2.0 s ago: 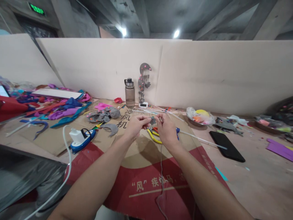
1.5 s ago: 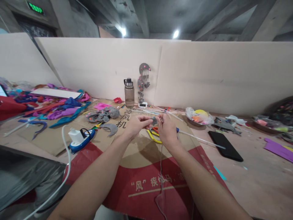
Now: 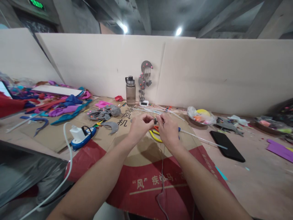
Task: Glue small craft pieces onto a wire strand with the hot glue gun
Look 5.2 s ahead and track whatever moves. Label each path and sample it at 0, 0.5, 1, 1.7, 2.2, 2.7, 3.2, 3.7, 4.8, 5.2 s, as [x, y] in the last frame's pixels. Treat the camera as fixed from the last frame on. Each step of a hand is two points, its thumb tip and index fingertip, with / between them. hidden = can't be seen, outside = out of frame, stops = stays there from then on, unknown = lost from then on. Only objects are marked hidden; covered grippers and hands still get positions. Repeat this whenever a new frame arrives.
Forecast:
left hand: [155, 122]/[154, 122] [156, 121]/[157, 121] [157, 121]/[158, 122] [151, 117]/[149, 118] [152, 119]/[151, 117] [152, 117]/[151, 119] [153, 117]/[151, 118] [152, 116]/[150, 117] [150, 118]/[148, 118] [152, 118]/[151, 119]
right hand: [158, 115]/[158, 121] [159, 115]/[158, 123] [158, 115]/[157, 123] [154, 119]/[153, 119] [156, 120]/[152, 119] [155, 120]/[151, 120] [155, 121]/[151, 119] [157, 120]/[154, 118] [155, 120]/[154, 117] [157, 119]/[155, 120]

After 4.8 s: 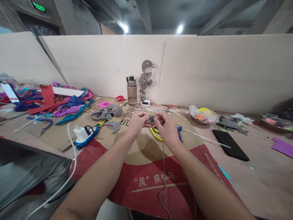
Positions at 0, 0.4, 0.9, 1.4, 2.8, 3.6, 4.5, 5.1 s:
small gray craft piece on a string: [152, 119] [154, 120] [154, 121] [153, 120] [154, 120] [155, 120] [154, 120] [138, 109]
left hand: [151, 117]/[150, 117] [153, 117]/[152, 118] [155, 118]/[154, 119] [155, 118]/[153, 120] [156, 118]/[154, 119] [157, 119]/[156, 119] [155, 118]/[153, 120] [139, 107]/[137, 108]
right hand: [156, 119]/[155, 116] [158, 118]/[156, 119] [157, 118]/[156, 120] [156, 118]/[155, 119] [157, 119]/[156, 120] [158, 117]/[157, 120] [157, 117]/[157, 123] [154, 122]/[153, 128]

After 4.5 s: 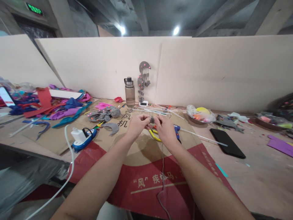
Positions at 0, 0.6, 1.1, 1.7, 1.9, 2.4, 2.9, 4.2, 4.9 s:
small gray craft piece on a string: [152, 120] [136, 110] [142, 112] [145, 114] stops
blue hot glue gun: [177, 130] [177, 130] [171, 124] [164, 117] [163, 118] [161, 120] [160, 119] [162, 119] [169, 125]
left hand: [153, 118]/[151, 120] [137, 108]/[135, 109] [142, 111]/[141, 113] [144, 114]/[142, 117] [145, 114]/[142, 117] [145, 114]/[143, 117] [145, 114]/[143, 117] [145, 114]/[142, 117] [145, 115]/[146, 115]
right hand: [155, 118]/[155, 124] [152, 122]/[151, 129] unknown

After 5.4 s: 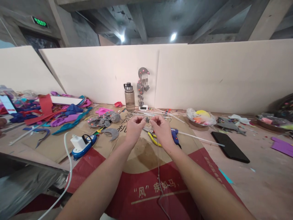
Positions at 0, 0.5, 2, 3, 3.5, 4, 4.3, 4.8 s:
small gray craft piece on a string: [147, 120] [149, 121] [148, 122] stops
left hand: [146, 119]/[146, 120] [149, 120]/[148, 121] [147, 122]/[145, 123] [149, 122]/[147, 124] [150, 123]/[148, 124] [152, 123]/[150, 124] [153, 124]/[152, 124] [148, 124]/[148, 124]

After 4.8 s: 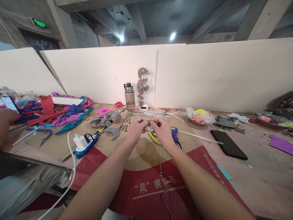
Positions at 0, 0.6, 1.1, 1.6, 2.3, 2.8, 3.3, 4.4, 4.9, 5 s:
small gray craft piece on a string: [150, 123] [152, 123] [150, 123] [151, 123] [150, 122] [151, 123] [150, 123] [144, 118] stops
blue hot glue gun: [174, 133] [174, 133] [174, 133] [174, 133] [174, 133] [174, 133] [174, 133] [172, 120] [164, 121] [162, 122]
left hand: [148, 123]/[148, 124] [152, 123]/[152, 125] [148, 123]/[148, 125] [151, 121]/[150, 121] [151, 120]/[149, 121] [152, 121]/[150, 123] [150, 121]/[149, 123] [144, 117]/[144, 119] stops
right hand: [151, 122]/[151, 123] [153, 123]/[153, 124] [153, 122]/[152, 120] [153, 120]/[153, 123] [153, 121]/[153, 121] [154, 122]/[153, 124] [153, 122]/[152, 123] [170, 127]/[170, 124] [163, 130]/[161, 123] [163, 131]/[161, 124]

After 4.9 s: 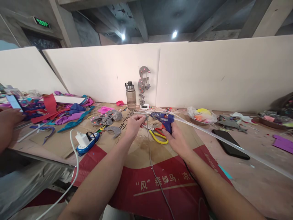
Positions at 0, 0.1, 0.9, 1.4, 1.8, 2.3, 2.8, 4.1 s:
blue hot glue gun: [165, 120] [164, 120] [162, 121] [161, 122] [162, 121] [171, 126] [175, 132] [175, 132]
right hand: [164, 129]/[162, 122] [164, 129]/[162, 123] [162, 130]/[161, 125] [162, 130]/[161, 124] [162, 130]/[161, 125] [172, 131]/[174, 132] [147, 122]/[153, 118] [153, 118]/[152, 124]

